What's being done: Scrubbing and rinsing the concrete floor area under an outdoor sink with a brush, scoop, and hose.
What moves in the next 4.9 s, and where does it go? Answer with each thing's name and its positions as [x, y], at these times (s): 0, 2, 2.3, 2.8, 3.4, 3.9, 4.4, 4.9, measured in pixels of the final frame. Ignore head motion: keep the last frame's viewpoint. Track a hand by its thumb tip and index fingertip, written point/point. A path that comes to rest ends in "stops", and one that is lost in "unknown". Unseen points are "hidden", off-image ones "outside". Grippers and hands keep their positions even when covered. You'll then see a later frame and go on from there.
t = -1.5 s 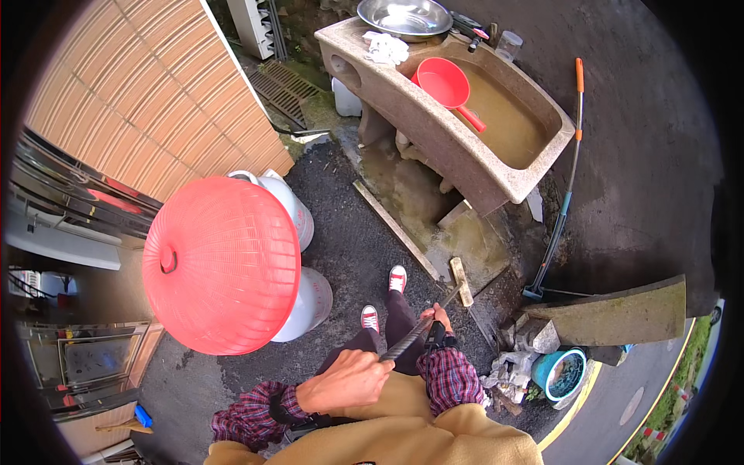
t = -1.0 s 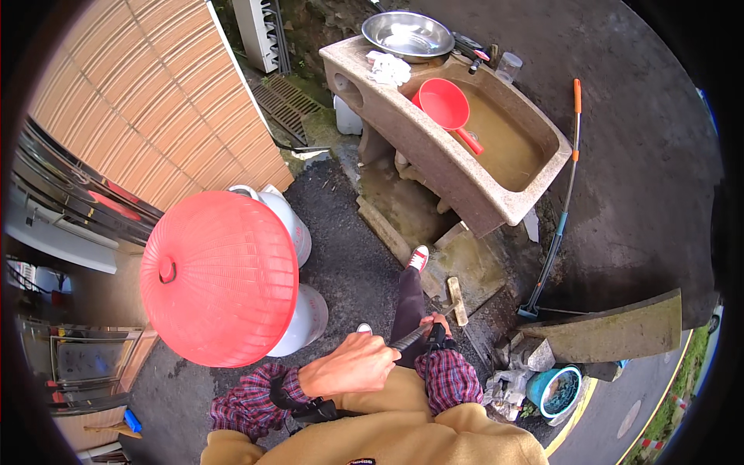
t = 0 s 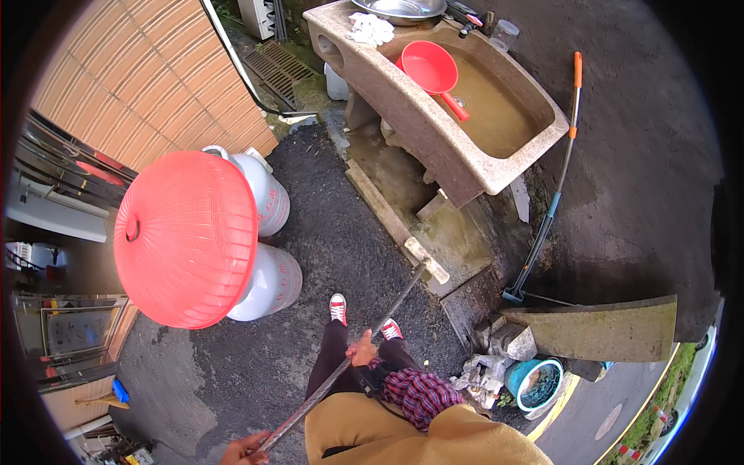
long-handled scrub brush: [374, 330] [359, 256] [359, 257] [357, 243] [354, 232] [392, 334] [382, 325] [392, 337]
left hand: [264, 458]/[264, 434] [372, 416]/[377, 425] [374, 412]/[378, 420] [377, 395]/[381, 406] [368, 379]/[372, 390] outside outside outside
right hand: [373, 329]/[358, 342] [358, 280]/[360, 295] [360, 274]/[361, 290] [358, 261]/[359, 277] [350, 245]/[350, 262] [381, 357]/[378, 374] [371, 350]/[378, 356] [382, 373]/[390, 373]

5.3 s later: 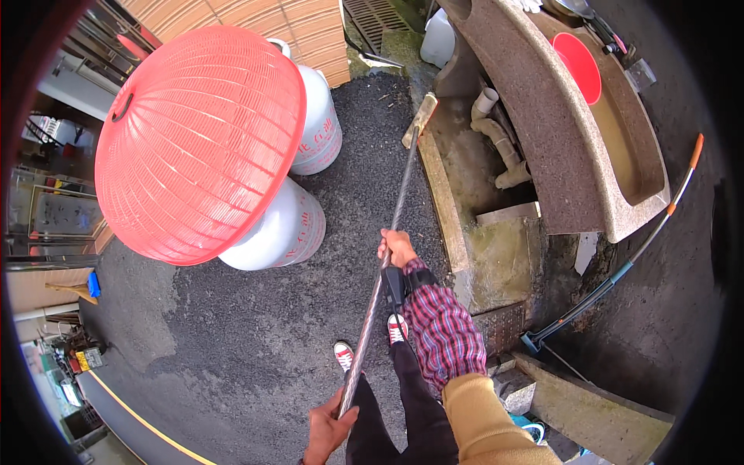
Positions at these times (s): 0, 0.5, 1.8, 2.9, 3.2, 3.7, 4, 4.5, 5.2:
long-handled scrub brush: [395, 221] [399, 281] [454, 350] [510, 276] [493, 272] [577, 255] [563, 256] [579, 249] [456, 294]
red plastic water scoop: [579, 69] [579, 69] [579, 69] [579, 69] [579, 69] [579, 69] [565, 65] [600, 86] [701, 188]
left hand: [349, 417]/[341, 399] [300, 452]/[296, 445] [392, 460]/[399, 435] [558, 279]/[554, 257] [503, 269]/[495, 246] [524, 298]/[519, 272] [499, 308]/[491, 280] [530, 287]/[528, 258] [318, 341]/[345, 325]
right hand: [379, 234]/[380, 241] [376, 297]/[373, 310] [446, 316]/[436, 320] [480, 289]/[486, 276] [488, 268]/[473, 290] [583, 136]/[598, 143] [562, 123]/[560, 134] [610, 124]/[611, 129] [695, 298]/[682, 291]

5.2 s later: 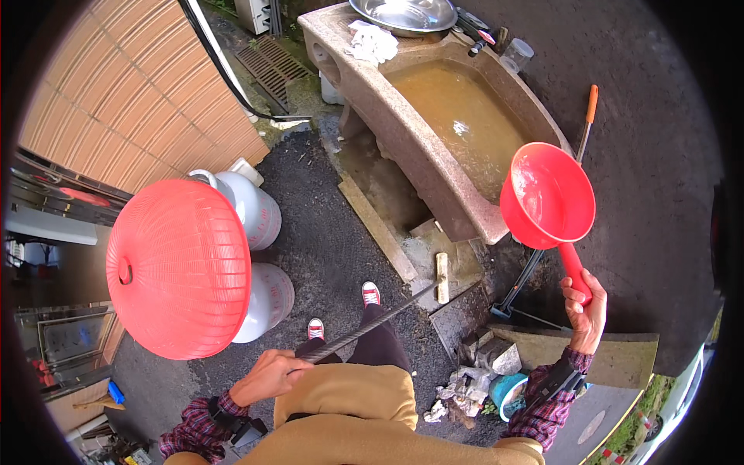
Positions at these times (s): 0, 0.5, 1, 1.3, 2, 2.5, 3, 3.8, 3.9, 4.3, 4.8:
long-handled scrub brush: [366, 328] [321, 356] [331, 354] [327, 358] [339, 358] [342, 359] [337, 351] [331, 348] [329, 346] [321, 349] [316, 333]
red plastic water scoop: [549, 199] [471, 344] [426, 311] [412, 301] [409, 298] [393, 254] [406, 315] [449, 307] [469, 313] [523, 149] [442, 120]
left hand: [302, 373]/[312, 361] [204, 416]/[216, 416] [185, 436]/[183, 425] [177, 451]/[177, 447] [205, 458]/[201, 450] [211, 457]/[208, 450] [204, 444]/[201, 437] [203, 427]/[200, 420] [203, 425]/[200, 419] [194, 443]/[190, 440] [236, 452]/[228, 447]
right hand: [587, 270]/[573, 265] [474, 377]/[472, 375] [420, 330]/[425, 332] [409, 322]/[408, 324] [403, 311]/[410, 314] [395, 277]/[394, 279] [410, 335]/[412, 334] [439, 317]/[445, 325] [458, 328]/[461, 335] [521, 206]/[519, 211] [333, 323]/[342, 322]

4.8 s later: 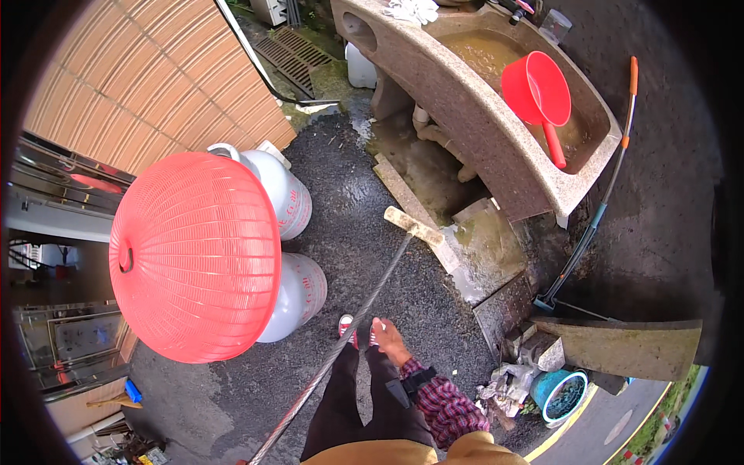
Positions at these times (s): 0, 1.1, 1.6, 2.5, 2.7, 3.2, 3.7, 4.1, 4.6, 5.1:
long-handled scrub brush: [351, 330] [376, 293] [367, 286] [360, 266] [362, 291] [362, 279] [389, 340] [369, 248] [396, 331] [414, 364]
left hand: outside/[248, 463] [308, 459]/[311, 454] [315, 452]/[315, 461] [315, 438]/[315, 446] [289, 455]/[290, 463] [296, 442]/[297, 450] outside [324, 412]/[328, 415] outside/[279, 463] [326, 442]/[324, 428]
right hand: [372, 318]/[381, 316] [362, 310]/[367, 311] [353, 313]/[365, 311] [347, 281]/[354, 284] [345, 313]/[352, 316] [345, 294]/[354, 296] [364, 364]/[370, 369] [356, 263]/[364, 262] [367, 357]/[373, 360] [425, 342]/[426, 345]

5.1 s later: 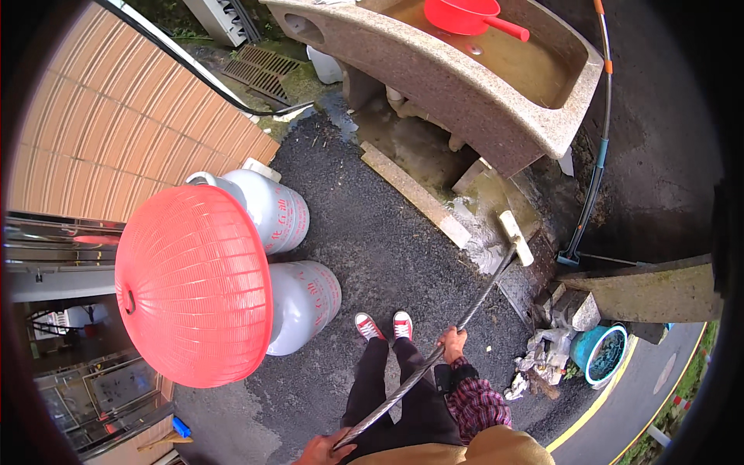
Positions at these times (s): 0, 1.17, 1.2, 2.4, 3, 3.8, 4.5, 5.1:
long-handled scrub brush: [439, 351] [465, 205] [465, 203] [457, 216] [464, 223] [460, 279] [463, 327] [433, 298]
long narrow plank: [416, 195] [401, 176] [401, 174] [396, 187] [385, 183] [399, 197] [407, 204] [407, 204]
left hand: [353, 447]/[351, 432] [338, 324]/[335, 317] [339, 321]/[336, 315] [323, 313]/[323, 309] [330, 320]/[330, 316] [350, 381]/[354, 373] outside outside
right hand: [451, 325]/[452, 327] [425, 209]/[434, 191] [429, 206]/[437, 188] [414, 214]/[426, 201] [414, 214]/[420, 203] [449, 231]/[453, 234] [456, 348]/[447, 359] [432, 333]/[436, 339]

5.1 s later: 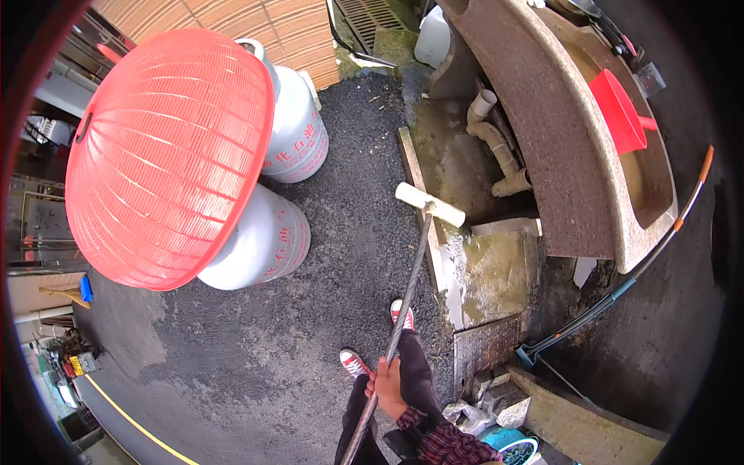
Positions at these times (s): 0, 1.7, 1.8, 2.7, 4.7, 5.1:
long-handled scrub brush: [401, 323] [404, 223] [396, 256] [394, 252] [465, 323] [477, 310]
red plastic water scoop: [618, 113] [618, 113] [618, 113] [618, 113] [618, 113] [603, 169]
left hand: outside outside outside [332, 464]/outside [330, 398]/[328, 370] [324, 393]/[330, 368]
right hand: [382, 359]/[382, 366] [392, 242]/[399, 248] [384, 289]/[392, 295] [375, 264]/[382, 271] [639, 163]/[637, 148] [608, 156]/[602, 138]

